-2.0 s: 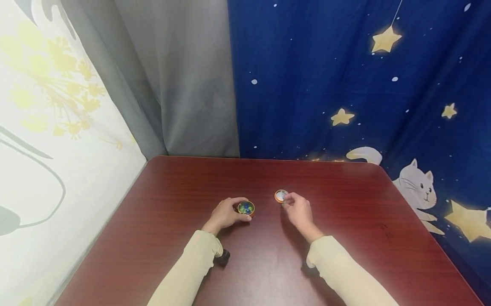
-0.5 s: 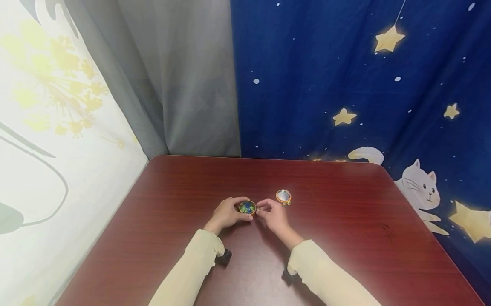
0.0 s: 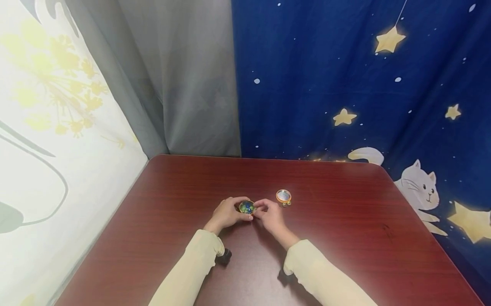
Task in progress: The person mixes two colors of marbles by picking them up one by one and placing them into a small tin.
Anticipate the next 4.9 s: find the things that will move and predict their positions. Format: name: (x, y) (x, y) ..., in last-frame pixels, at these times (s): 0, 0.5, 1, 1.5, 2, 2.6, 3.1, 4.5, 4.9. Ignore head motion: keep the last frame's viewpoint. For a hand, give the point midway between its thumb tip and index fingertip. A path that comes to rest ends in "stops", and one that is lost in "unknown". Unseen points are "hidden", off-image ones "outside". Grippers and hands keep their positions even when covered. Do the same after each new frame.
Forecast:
right hand: (250, 210) (251, 208) (257, 208) (263, 207) (273, 207) (282, 206) (284, 205) (284, 208) (286, 210)

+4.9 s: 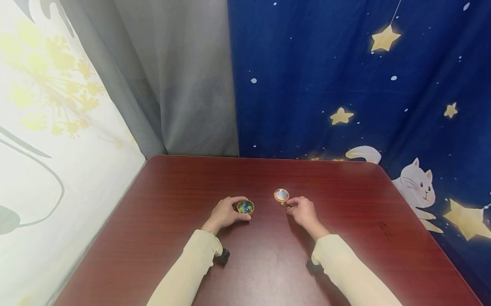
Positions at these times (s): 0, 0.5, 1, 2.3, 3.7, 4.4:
yellow glass marble: (287, 205) (287, 204) (283, 204) (261, 210) (252, 209) hidden
right hand: (284, 209) (282, 208) (279, 206) (255, 207) (247, 209) (260, 208)

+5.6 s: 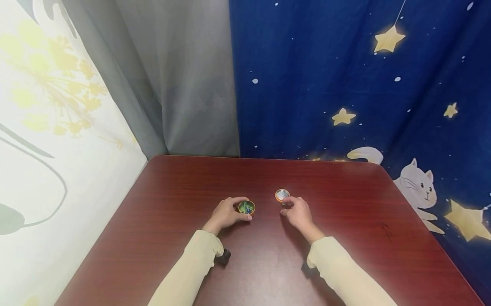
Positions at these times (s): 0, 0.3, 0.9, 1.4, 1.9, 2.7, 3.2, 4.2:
yellow glass marble: (284, 204) (284, 206) (284, 208) (273, 209) (265, 210) (253, 209) (251, 209) hidden
right hand: (278, 208) (277, 210) (279, 211) (268, 211) (261, 211) (248, 209) (248, 210) unknown

